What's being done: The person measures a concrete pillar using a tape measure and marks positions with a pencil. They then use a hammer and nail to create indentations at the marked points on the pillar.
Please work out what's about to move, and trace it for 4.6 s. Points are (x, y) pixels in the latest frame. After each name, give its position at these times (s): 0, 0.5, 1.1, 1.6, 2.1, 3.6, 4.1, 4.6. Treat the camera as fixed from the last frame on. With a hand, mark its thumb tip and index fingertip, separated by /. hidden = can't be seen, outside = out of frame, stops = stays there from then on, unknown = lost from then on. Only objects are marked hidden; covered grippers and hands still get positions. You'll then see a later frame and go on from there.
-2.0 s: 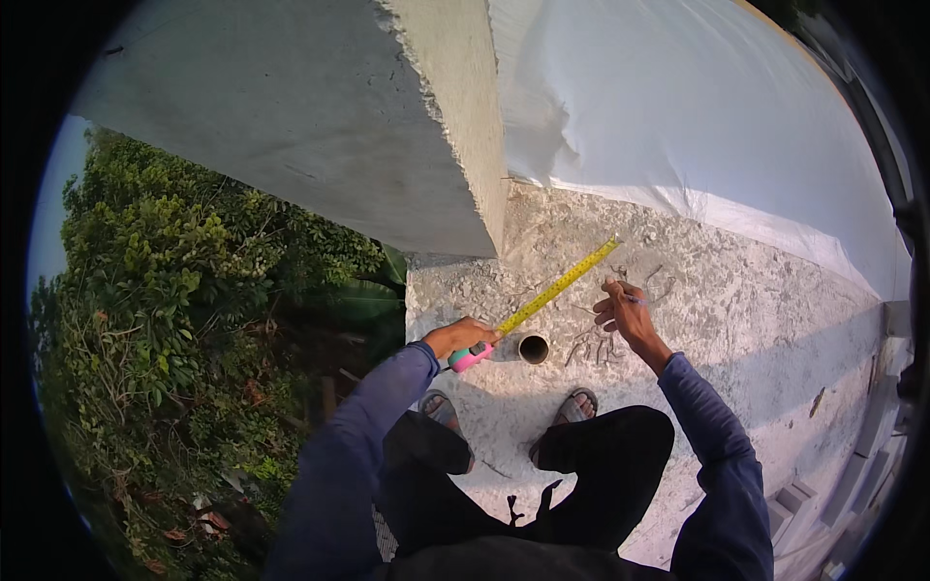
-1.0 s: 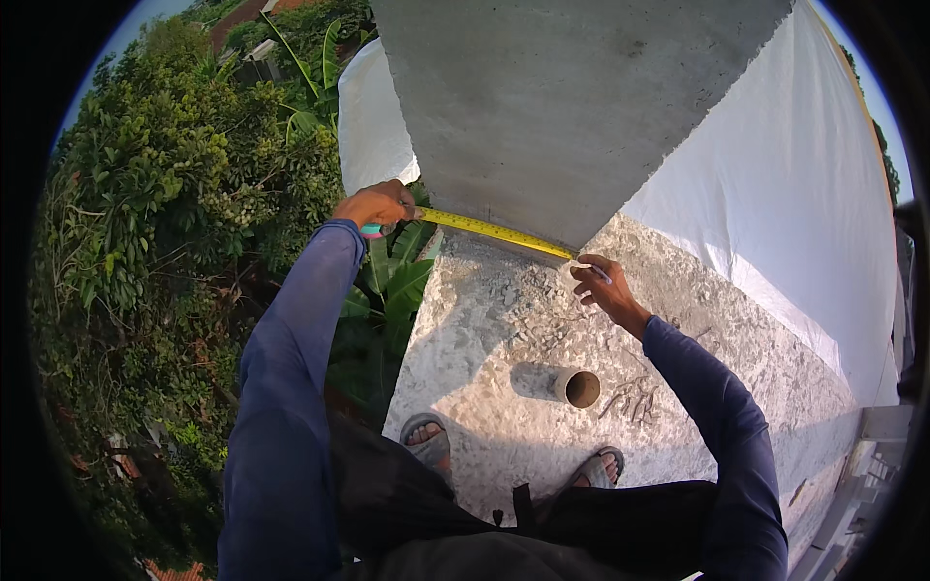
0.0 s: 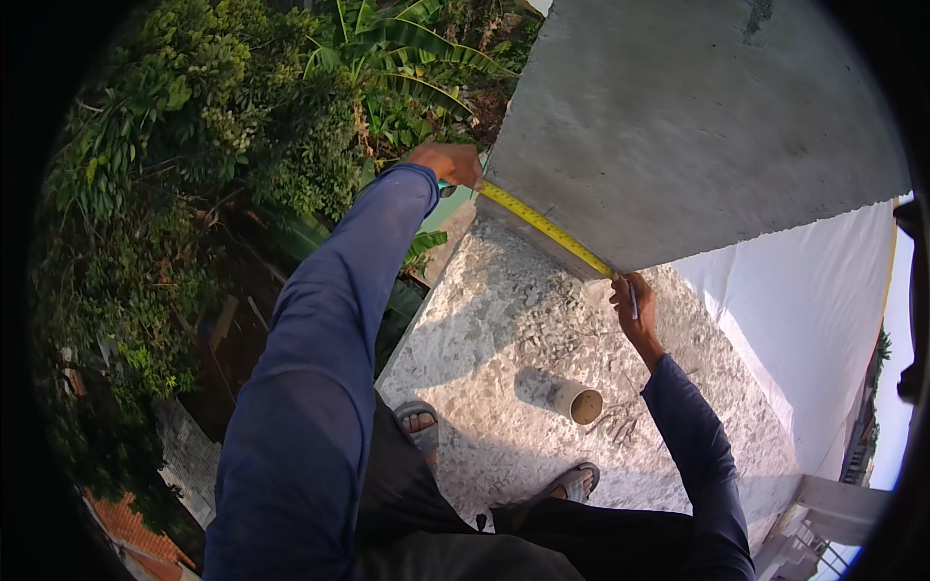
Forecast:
green and pink tape measure with yellow blade: (448, 186) (451, 185) (458, 180) (459, 182) (456, 185) (443, 218) (464, 217) (439, 205)
purple and white pencil: (632, 299) (633, 302) (636, 303) (635, 303) (636, 302) (565, 271) (574, 276) (553, 264)
left hand: (475, 185)/(470, 180) (474, 184)/(474, 180) (476, 188)/(469, 181) (478, 185)/(468, 179) (476, 187)/(470, 180) (471, 225)/(459, 209) (476, 226)/(466, 211) (461, 202)/(454, 194)
right hand: (616, 273)/(615, 275) (618, 274)/(617, 279) (620, 274)/(618, 274) (621, 273)/(618, 276) (621, 273)/(619, 276) (542, 247)/(537, 255) (547, 251)/(543, 253) (533, 239)/(527, 242)

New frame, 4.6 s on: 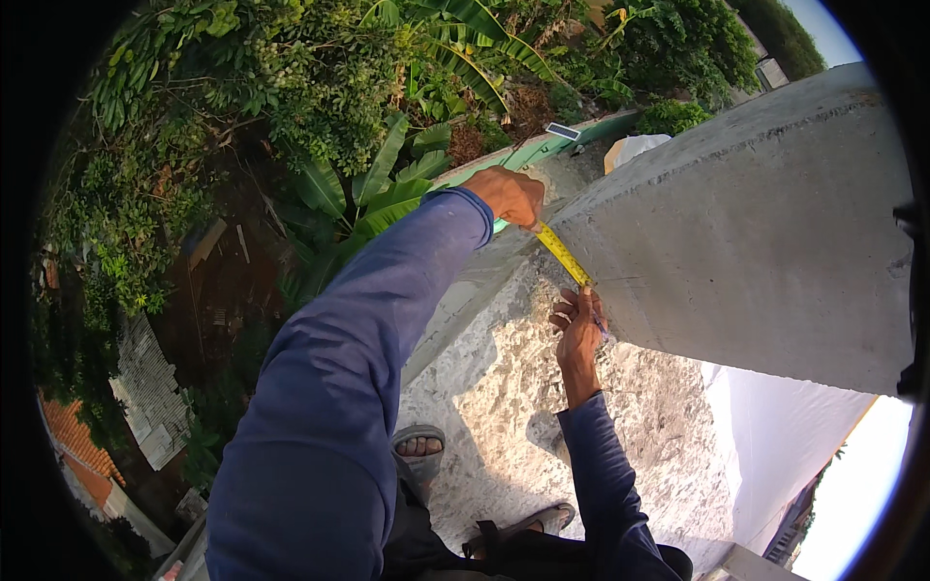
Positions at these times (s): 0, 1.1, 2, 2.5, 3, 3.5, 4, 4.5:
purple and white pencil: (599, 318) (592, 305) (595, 307) (592, 305) (590, 300) (594, 297) (593, 299) (572, 330)
left hand: (531, 230)/(523, 217) (551, 214)/(523, 197) (555, 221)/(527, 202) stops
right hand: (588, 289)/(578, 286) (589, 276)/(579, 272) (589, 277)/(578, 274) (589, 276)/(577, 272) (589, 275)/(577, 271) (593, 276)/(581, 272) (592, 274)/(580, 271) (570, 299)/(570, 296)

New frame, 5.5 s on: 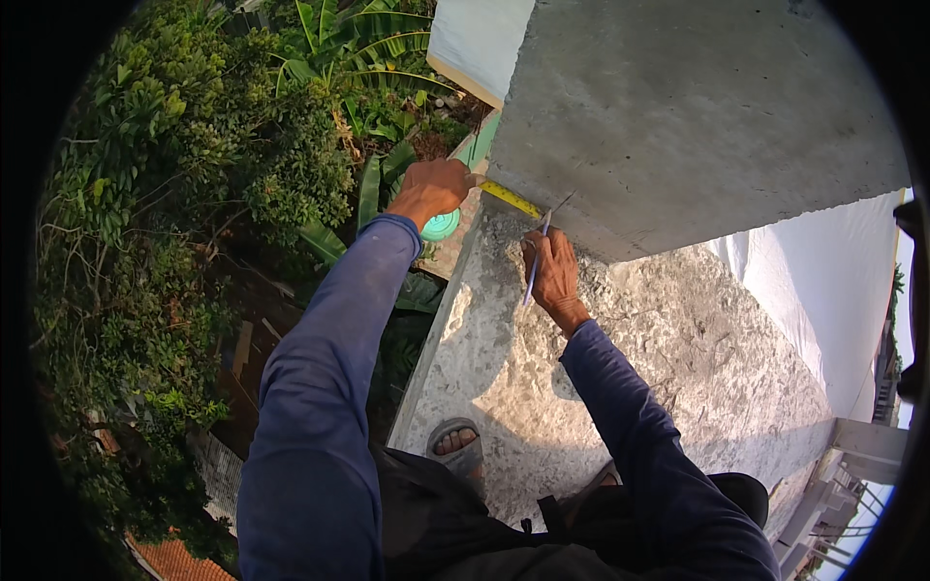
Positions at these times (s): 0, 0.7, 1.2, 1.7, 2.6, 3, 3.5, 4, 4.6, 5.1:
green and pink tape measure with yellow blade: (440, 222) (441, 222) (440, 224) (414, 247) (423, 252) (425, 252) (426, 254) (443, 298) (526, 324) (603, 335)
purple and white pencil: (536, 259) (537, 259) (542, 261) (565, 260) (564, 258) (566, 255) (562, 258) (603, 317) (704, 348) (692, 359)
left hand: (478, 178)/(457, 181) (478, 178)/(460, 180) (478, 181)/(458, 182) (457, 221)/(431, 218) (465, 222)/(433, 229) (466, 227)/(439, 218) (468, 228)/(438, 229) (501, 284)/(469, 291) (575, 307)/(546, 318) (636, 332)/(611, 324)
right hand: (524, 247)/(530, 236) (523, 247)/(530, 237) (528, 249)/(534, 239) (550, 248)/(548, 229) (552, 246)/(548, 230) (554, 241)/(552, 226) (552, 246)/(549, 231) (584, 309)/(588, 298) (703, 339)/(711, 341) (685, 374)/(686, 379)

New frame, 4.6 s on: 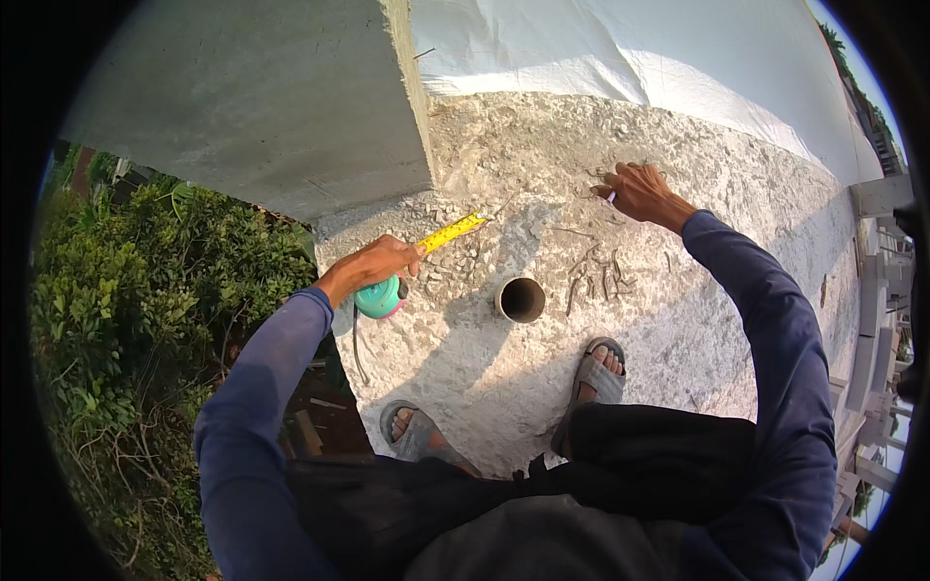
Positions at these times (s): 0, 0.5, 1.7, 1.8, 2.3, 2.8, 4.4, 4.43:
green and pink tape measure with yellow blade: (379, 296) (457, 258) (463, 259) (463, 259) (464, 259) (464, 258) (454, 243) (454, 243)
purple and white pencil: (612, 195) (615, 213) (592, 238) (595, 230) (558, 264) (595, 214) (620, 224) (622, 227)
left hand: (424, 249)/(410, 275) (509, 229)/(480, 237) (498, 227)/(489, 216) (498, 227)/(489, 217) (497, 227)/(489, 219) (492, 225)/(486, 218) (554, 220)/(543, 220) (551, 221)/(540, 220)
right hand: (602, 187)/(616, 183) (616, 233)/(623, 236) (596, 255)/(597, 254) (599, 247)/(598, 245) (576, 269)/(575, 265) (587, 234)/(589, 240) (620, 247)/(620, 249) (626, 250)/(626, 253)

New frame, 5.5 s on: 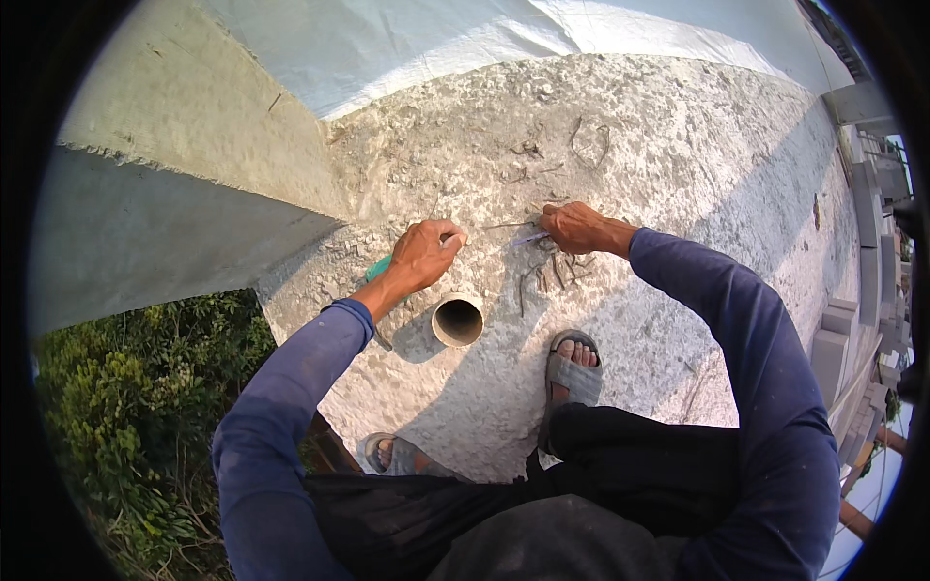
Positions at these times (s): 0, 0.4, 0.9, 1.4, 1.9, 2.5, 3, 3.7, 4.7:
purple and white pencil: (535, 237) (556, 197) (561, 202) (555, 169) (629, 269) hidden hidden hidden hidden
left hand: (462, 237)/(456, 239) (462, 239)/(459, 239) (460, 240)/(458, 241) (462, 230)/(459, 229) (474, 377)/(467, 377) unknown
right hand: (552, 232)/(553, 228) (563, 221)/(561, 214) (564, 222)/(565, 217) (536, 195)/(536, 194) (632, 305)/(631, 317) unknown

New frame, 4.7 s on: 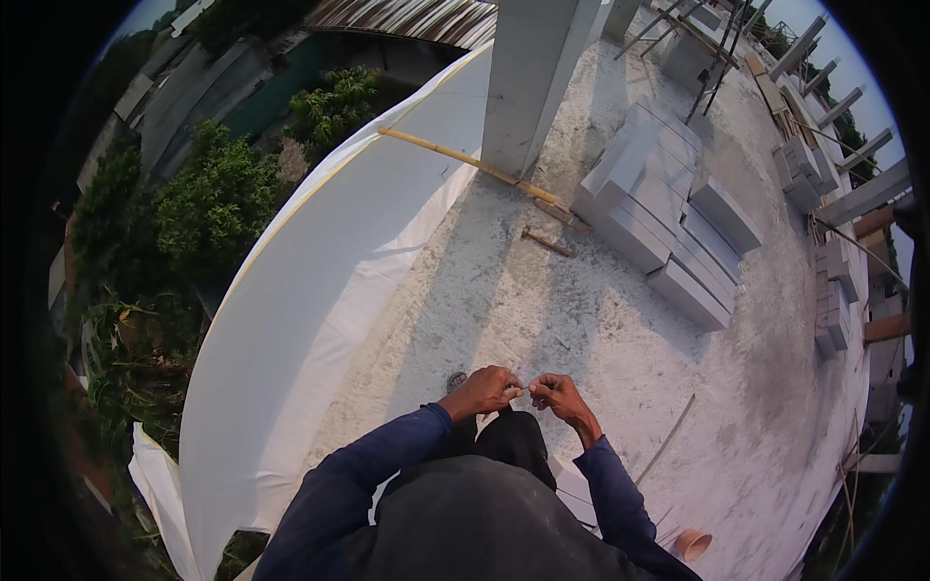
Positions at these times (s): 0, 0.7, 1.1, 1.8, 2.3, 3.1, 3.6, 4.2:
purple and white pencil: hidden (491, 412) (549, 354) (533, 401) (508, 502) outside outside hidden
hammer with wooden handle: (546, 241) (546, 241) (540, 242) (542, 287) (469, 361) (329, 533) outside outside
left hand: (519, 394)/(516, 389) (503, 408)/(506, 416) (559, 347)/(563, 355) (544, 390)/(548, 393) (529, 541)/(531, 538) outside outside outside
right hand: (530, 384)/(531, 391) (547, 259)/(550, 258) (553, 248)/(553, 245) (558, 287)/(565, 283) (489, 359)/(494, 352) (340, 526)/(334, 526) outside outside

